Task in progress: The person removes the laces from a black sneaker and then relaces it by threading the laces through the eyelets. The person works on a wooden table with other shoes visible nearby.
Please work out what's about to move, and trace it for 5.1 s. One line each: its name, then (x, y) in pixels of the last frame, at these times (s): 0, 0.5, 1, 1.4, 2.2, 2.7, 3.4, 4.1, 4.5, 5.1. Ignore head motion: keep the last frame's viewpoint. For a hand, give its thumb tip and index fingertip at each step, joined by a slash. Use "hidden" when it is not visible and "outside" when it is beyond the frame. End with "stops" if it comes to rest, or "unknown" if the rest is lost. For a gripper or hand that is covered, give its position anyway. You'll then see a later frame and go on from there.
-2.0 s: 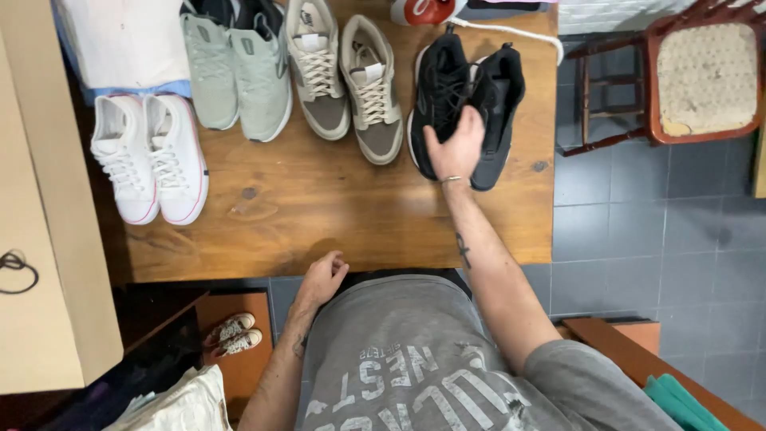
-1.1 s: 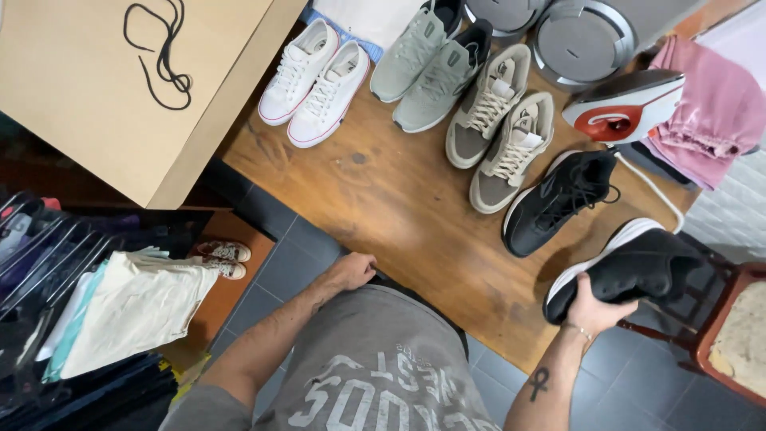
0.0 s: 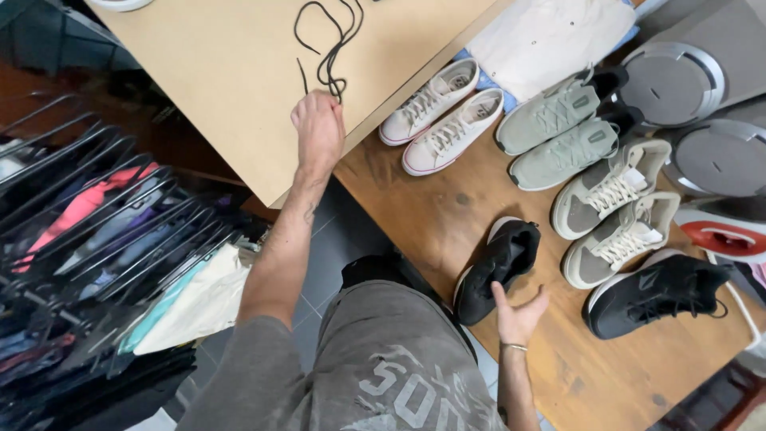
black sneaker with white sole: (497, 266) (497, 266) (497, 266) (497, 266) (497, 266) (497, 265) (495, 247) (490, 247) (494, 245) (496, 247)
black shoelace: (332, 54) (509, 228) outside (599, 313) (587, 382) (574, 373) (557, 356) (553, 347) (554, 338) (547, 331)
left hand: (340, 112)/(336, 110) (555, 404)/(562, 403) (516, 330)/(504, 332) (507, 305)/(505, 309) (502, 308)/(501, 310) (495, 269)/(476, 260) (474, 272)/(481, 270) (484, 272)/(485, 273) (481, 271)/(484, 273) (483, 231)/(484, 225)
right hand: (493, 286)/(543, 285) (595, 353)/(577, 348) unknown

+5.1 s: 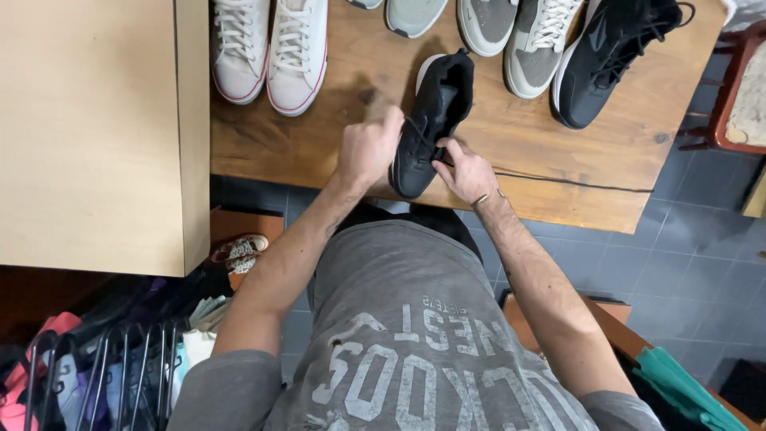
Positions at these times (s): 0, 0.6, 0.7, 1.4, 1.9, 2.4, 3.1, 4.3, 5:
left hand: (404, 127)/(400, 120) (425, 165)/(426, 162) (427, 169)/(428, 165) (418, 167)/(421, 158) (417, 168)/(421, 158) (415, 167)/(420, 158) (417, 168)/(414, 160) (375, 142)/(368, 143) (419, 154)/(417, 157)
right hand: (434, 164)/(438, 144) (432, 174)/(430, 164) (433, 175)/(432, 169) (432, 166)/(429, 166) (430, 164)/(428, 163) (426, 162)/(424, 163) (427, 164)/(425, 160) (435, 173)/(425, 152) (437, 152)/(434, 142)

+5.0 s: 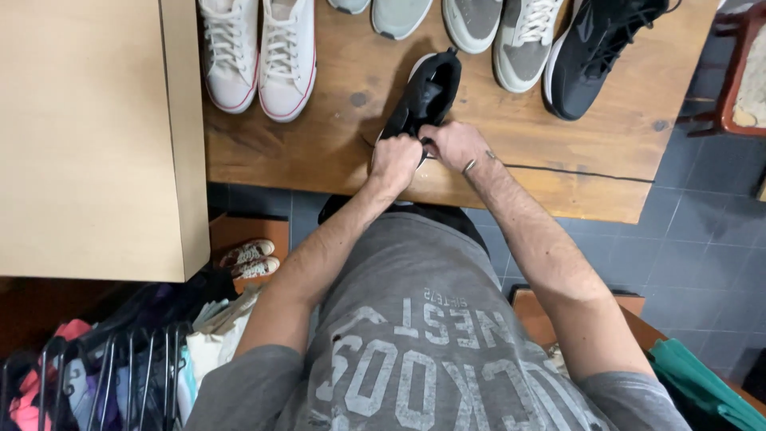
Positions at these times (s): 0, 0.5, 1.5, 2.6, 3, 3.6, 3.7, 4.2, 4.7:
black shoelace: (527, 168) (531, 174) (525, 169) (439, 170) (447, 172) (393, 159) (394, 156) (392, 174) (399, 167)
left hand: (411, 154)/(410, 158) (416, 148)/(413, 156) (424, 162)/(414, 164) (372, 141)/(373, 168) (376, 150)/(379, 169) (341, 170)/(343, 180) (325, 175)/(336, 182) (304, 222)/(316, 226) (388, 157)/(389, 136)
right hand: (428, 152)/(424, 143) (427, 153)/(425, 143) (428, 150)/(425, 140) (427, 149)/(425, 144) (440, 143)/(437, 138) (438, 146)/(434, 138) (439, 146)/(435, 138) stops

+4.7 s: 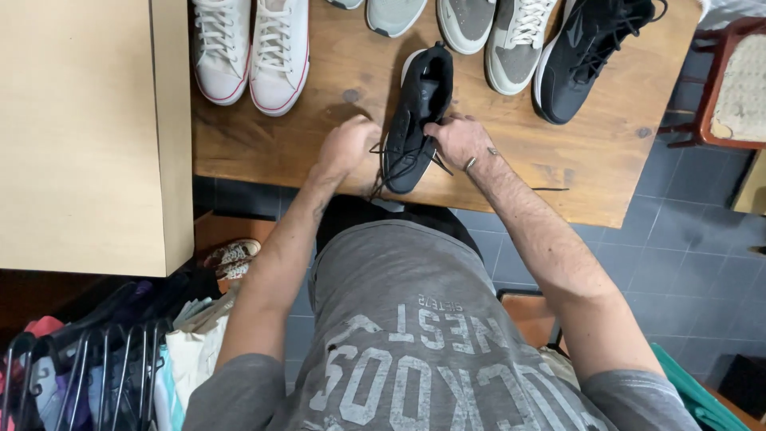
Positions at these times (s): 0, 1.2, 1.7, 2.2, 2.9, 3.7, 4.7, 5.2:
black shoelace: (390, 162) (391, 149) (361, 154) (310, 163) (420, 148) (441, 172) (403, 161) (401, 158)
left hand: (379, 152)/(381, 130) (338, 115)/(336, 124) unknown
right hand: (436, 140)/(428, 134) (432, 152)/(433, 139) (432, 152)/(429, 137) (431, 152)/(424, 137) (455, 242)/(444, 241) (447, 184)/(446, 185) (415, 148)/(409, 152) (415, 147)/(414, 146)

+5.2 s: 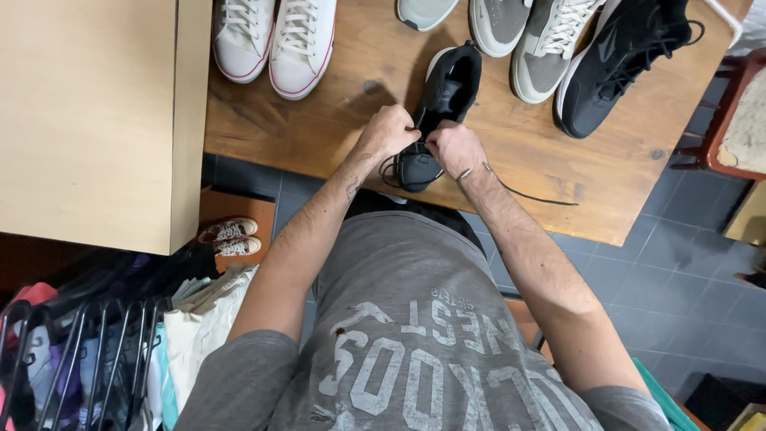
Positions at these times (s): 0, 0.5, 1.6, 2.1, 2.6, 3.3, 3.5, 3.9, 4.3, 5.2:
black sneaker with white sole: (439, 115) (439, 115) (443, 119) (440, 119) (446, 122) (460, 118) (460, 118) (443, 116) (414, 120) (358, 120)
black shoelace: (416, 156) (417, 158) (407, 145) (395, 150) (374, 159) (532, 211) (538, 234) (551, 186) (549, 156) (508, 158)
left hand: (420, 134)/(414, 135) (423, 135)/(416, 136) (336, 107)/(332, 115) unknown
right hand: (432, 146)/(431, 145) (432, 144)/(431, 150) (447, 143)/(440, 138) (452, 152)/(436, 136) (430, 189)/(447, 168) (551, 217)/(541, 244) (552, 268)/(550, 281) (630, 218)/(624, 235) (636, 197)/(623, 207) (609, 193)/(613, 192)

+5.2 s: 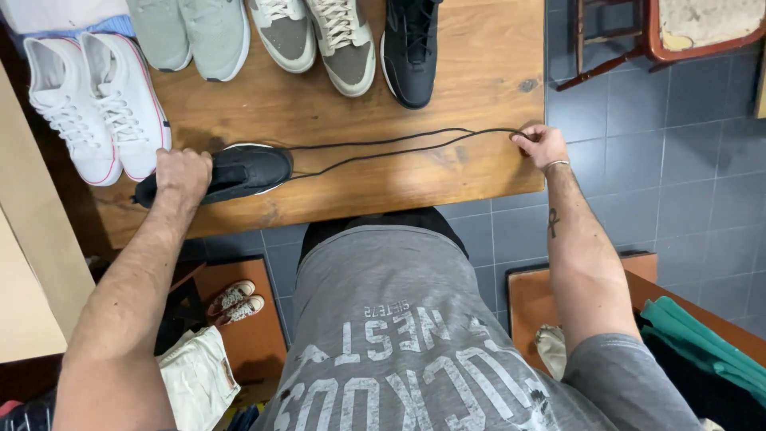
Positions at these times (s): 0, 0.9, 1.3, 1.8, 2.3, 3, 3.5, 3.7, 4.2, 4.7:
black sneaker with white sole: (219, 174) (205, 177) (199, 175) (205, 170) (205, 177) (193, 178) (223, 173) (225, 173) (221, 173) (218, 173)
black shoelace: (401, 145) (381, 145) (361, 146) (362, 143) (375, 149) (368, 150) (371, 142) (365, 143) (288, 144) (296, 121)
left hand: (196, 162)/(199, 162) (201, 185)/(207, 179) (232, 175)/(236, 176) (245, 167)/(248, 175) (243, 173)/(240, 175) (231, 172)/(231, 161) (241, 160)/(241, 145) (244, 159)/(242, 145) (242, 151)/(242, 146) (238, 154)/(238, 142)
right hand: (512, 139)/(518, 136) (497, 114)/(498, 111) (294, 167)/(287, 159) (278, 170)/(273, 161) (280, 173)/(274, 163) (273, 171)/(267, 161) (254, 149)/(269, 151) (250, 139)/(260, 148) (249, 106)/(261, 112) (318, 107)/(330, 119)

